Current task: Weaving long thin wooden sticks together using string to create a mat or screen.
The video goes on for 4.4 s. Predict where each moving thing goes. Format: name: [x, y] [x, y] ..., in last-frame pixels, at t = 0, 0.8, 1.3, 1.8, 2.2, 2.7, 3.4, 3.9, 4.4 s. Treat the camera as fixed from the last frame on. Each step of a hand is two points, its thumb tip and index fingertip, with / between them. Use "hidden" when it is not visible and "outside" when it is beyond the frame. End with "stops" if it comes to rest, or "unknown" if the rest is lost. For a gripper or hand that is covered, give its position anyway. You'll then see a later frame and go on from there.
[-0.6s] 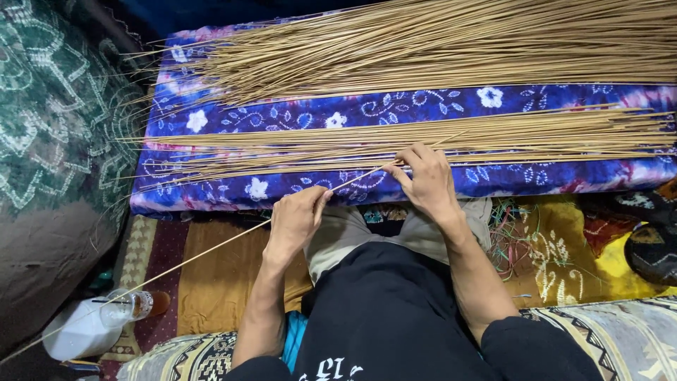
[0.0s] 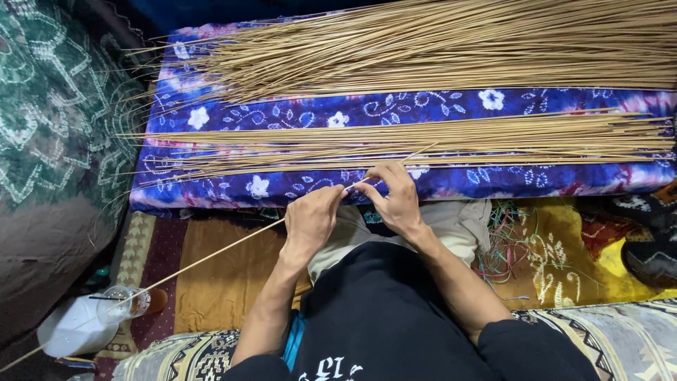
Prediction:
long thin wooden stick: [212, 252] [211, 252] [214, 266] [211, 260] [209, 258] [210, 261] [207, 256] [208, 254] [211, 251]

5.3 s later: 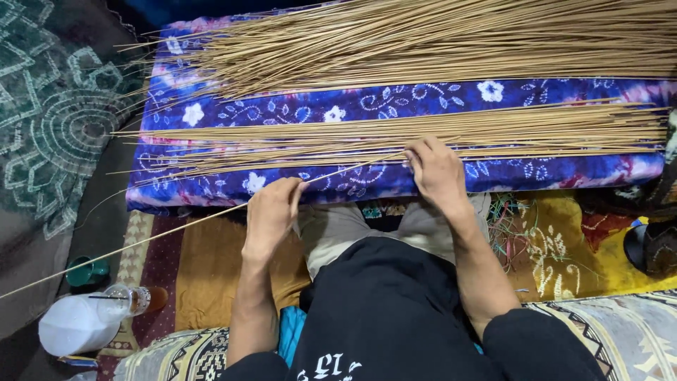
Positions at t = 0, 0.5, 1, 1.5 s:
long thin wooden stick: [212, 216] [230, 195] [238, 202] [240, 210]
left hand: [303, 184]/[302, 186] [293, 176]/[295, 174] [321, 185]/[321, 183] [314, 184]/[314, 184]
right hand: [408, 152]/[408, 150] [424, 140]/[427, 140] [385, 165]/[383, 165] [385, 165]/[385, 167]

